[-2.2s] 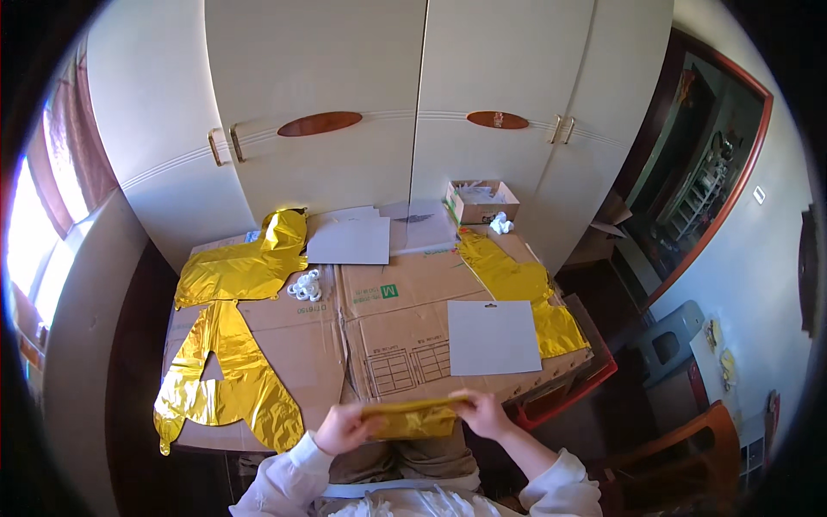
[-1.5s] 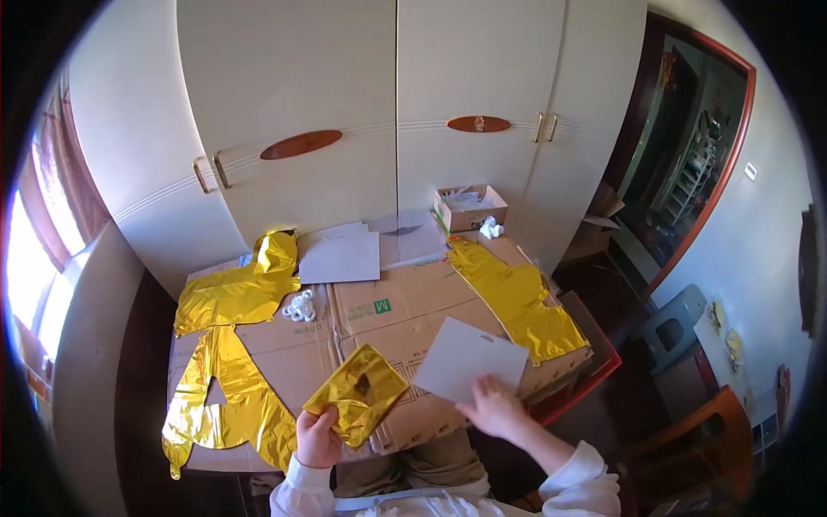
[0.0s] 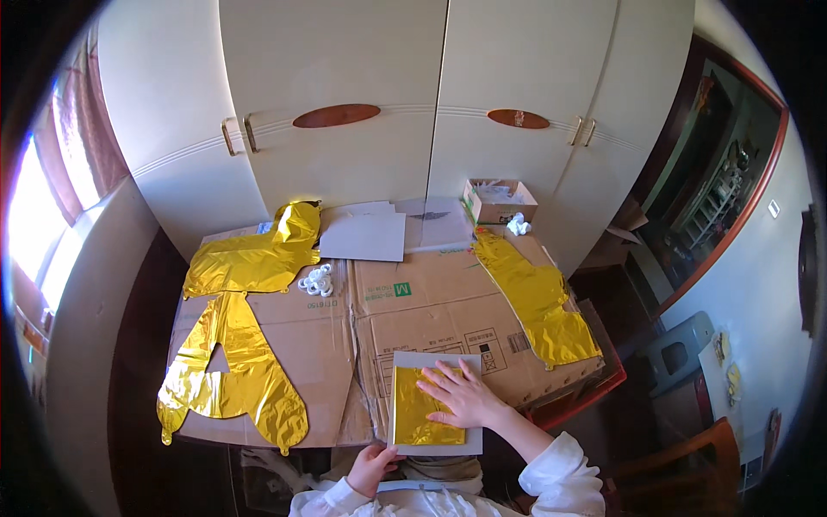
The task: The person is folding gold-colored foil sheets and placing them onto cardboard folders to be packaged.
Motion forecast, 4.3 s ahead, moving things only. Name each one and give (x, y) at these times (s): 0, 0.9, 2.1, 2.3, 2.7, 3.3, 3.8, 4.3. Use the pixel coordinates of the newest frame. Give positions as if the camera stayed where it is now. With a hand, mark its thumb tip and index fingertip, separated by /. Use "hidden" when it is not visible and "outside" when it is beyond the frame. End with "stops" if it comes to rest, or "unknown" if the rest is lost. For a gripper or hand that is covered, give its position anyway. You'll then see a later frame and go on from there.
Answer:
folded gold foil balloon: (428, 407) (433, 408) (366, 415) (354, 414) (365, 423) (389, 446) (378, 419) (384, 417)
grey cardboard backing card with hang slot: (437, 403) (440, 406) (374, 407) (364, 406) (372, 419) (397, 441) (386, 414) (390, 413)
clear plastic bag with printed warning: (435, 224) (435, 224) (435, 229) (430, 271) (418, 340) (438, 357) (439, 365) (432, 369)
left hand: (393, 444)/(398, 449) (399, 440)/(416, 443) (346, 450)/(353, 439) (335, 451)/(342, 440) (351, 458)/(358, 447) (365, 477)/(372, 469) (368, 454)/(373, 442) (381, 453)/(385, 443)
right hand: (429, 418)/(421, 380) (404, 427)/(391, 386) (440, 285)/(442, 275) (426, 319)/(434, 314) (430, 367)/(420, 345) (438, 377)/(438, 372) (426, 384)/(424, 375) (420, 390)/(419, 385)

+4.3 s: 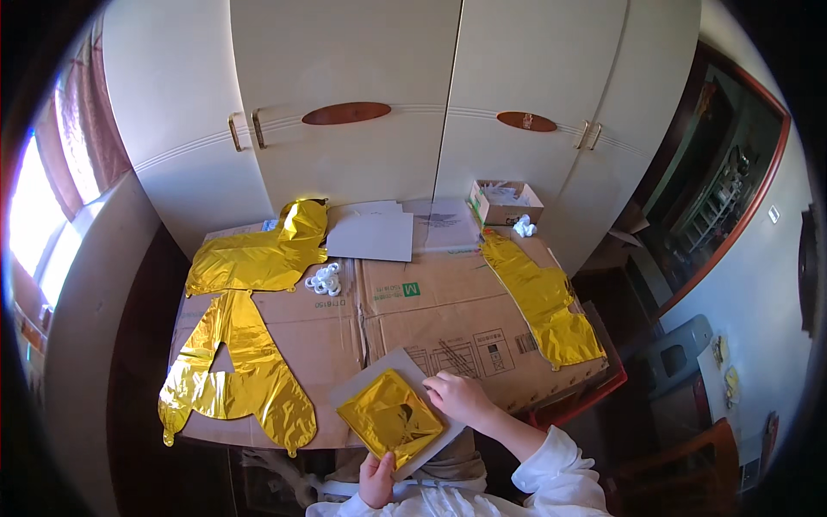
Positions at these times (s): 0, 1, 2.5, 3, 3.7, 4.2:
folded gold foil balloon: (390, 417) (410, 421) (417, 404) stops
grey cardboard backing card with hang slot: (398, 414) (413, 416) (415, 399) stops
clear plastic bag with printed warning: (446, 370) (424, 395) (422, 374) stops
left hand: (387, 454)/(391, 444) (394, 454)/(400, 454) (377, 412)/(372, 398) (380, 434)/(363, 417) (369, 371)/(376, 366) (381, 368)/(388, 368)
right hand: (428, 391)/(427, 386) (413, 422)/(418, 421) (459, 408)/(453, 394) (441, 402)/(439, 377) (429, 385)/(430, 359) (424, 399)/(434, 368)

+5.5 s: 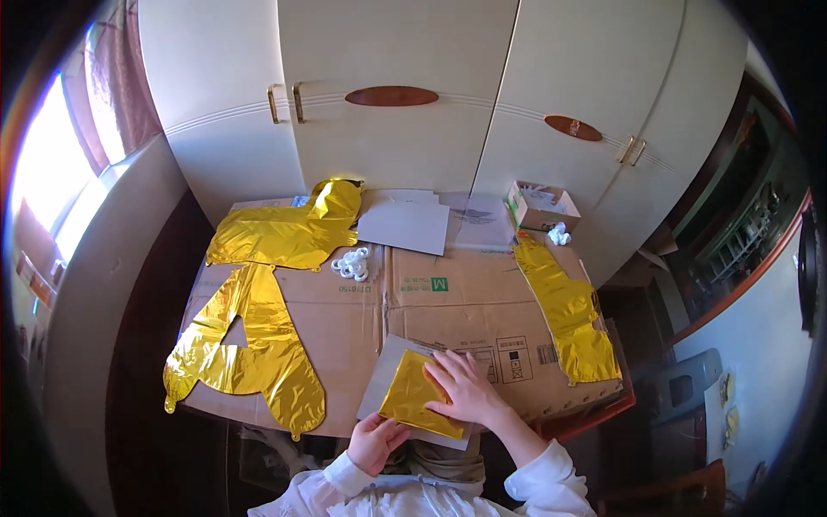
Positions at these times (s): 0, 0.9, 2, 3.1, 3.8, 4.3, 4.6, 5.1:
folded gold foil balloon: (423, 394) (437, 390) (440, 385) (436, 391) (429, 392) (431, 388) stops
grey cardboard backing card with hang slot: (419, 392) (433, 387) stops
clear plastic bag with printed warning: (425, 375) (436, 383) (434, 385) (432, 392) stops
left hand: (390, 417)/(397, 412) (417, 428)/(426, 427) (411, 429)/(422, 434) (403, 428)/(405, 430) (399, 441)/(399, 441) (415, 456)/(424, 432) (418, 452)/(420, 417) (430, 446)/(426, 413)
right hand: (429, 397)/(429, 364) (438, 416)/(436, 407) (424, 428)/(423, 412) (422, 436)/(424, 427) (425, 432)/(424, 426) (429, 429)/(430, 426) (423, 428)/(426, 426) (428, 419)/(429, 408)

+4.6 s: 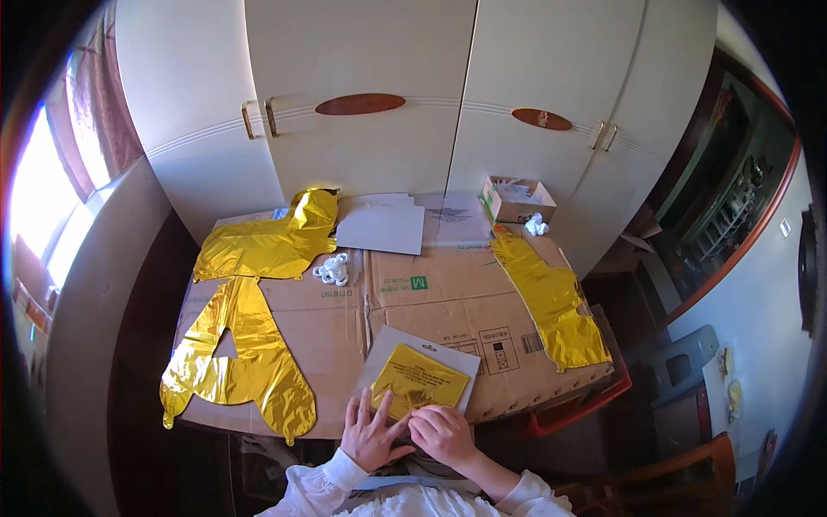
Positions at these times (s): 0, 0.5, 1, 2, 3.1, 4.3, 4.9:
small white ribbon coil: hidden hidden hidden (330, 260) (404, 407) (402, 417) (410, 403)
left hand: (412, 449)/(411, 414) (423, 443)/(416, 410) (421, 443)/(412, 406) (326, 262)/(324, 263) (402, 421)/(405, 413) (401, 426)/(401, 416) (424, 435)/(411, 409)
right hand: (414, 425)/(416, 422) (417, 416)/(417, 405) (399, 386)/(395, 355) (409, 419)/(413, 383) (420, 407)/(423, 402) (421, 401)/(422, 396) (418, 401)/(419, 396)

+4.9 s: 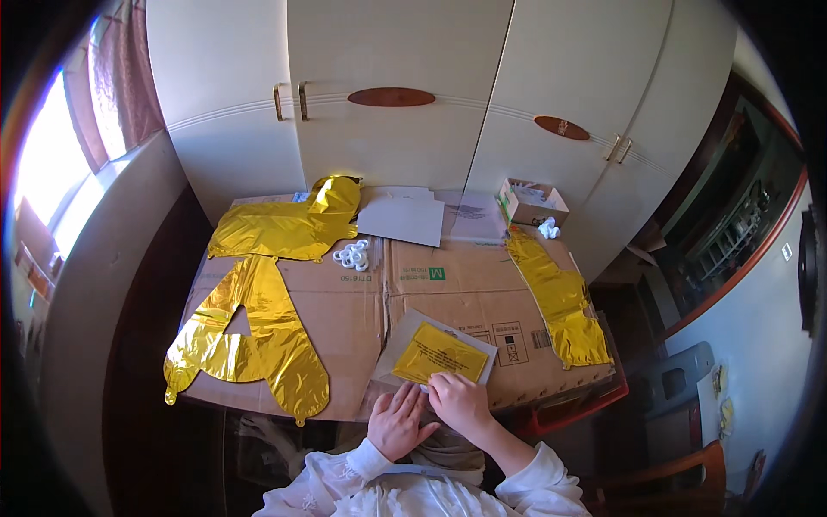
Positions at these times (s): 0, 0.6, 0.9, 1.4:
left hand: (435, 421)/(424, 395) (438, 423)/(429, 390) (419, 437)/(414, 418) (397, 398)/(391, 374)
right hand: (432, 386)/(433, 382) (426, 394)/(432, 387) (426, 372)/(434, 355) (403, 374)/(421, 340)

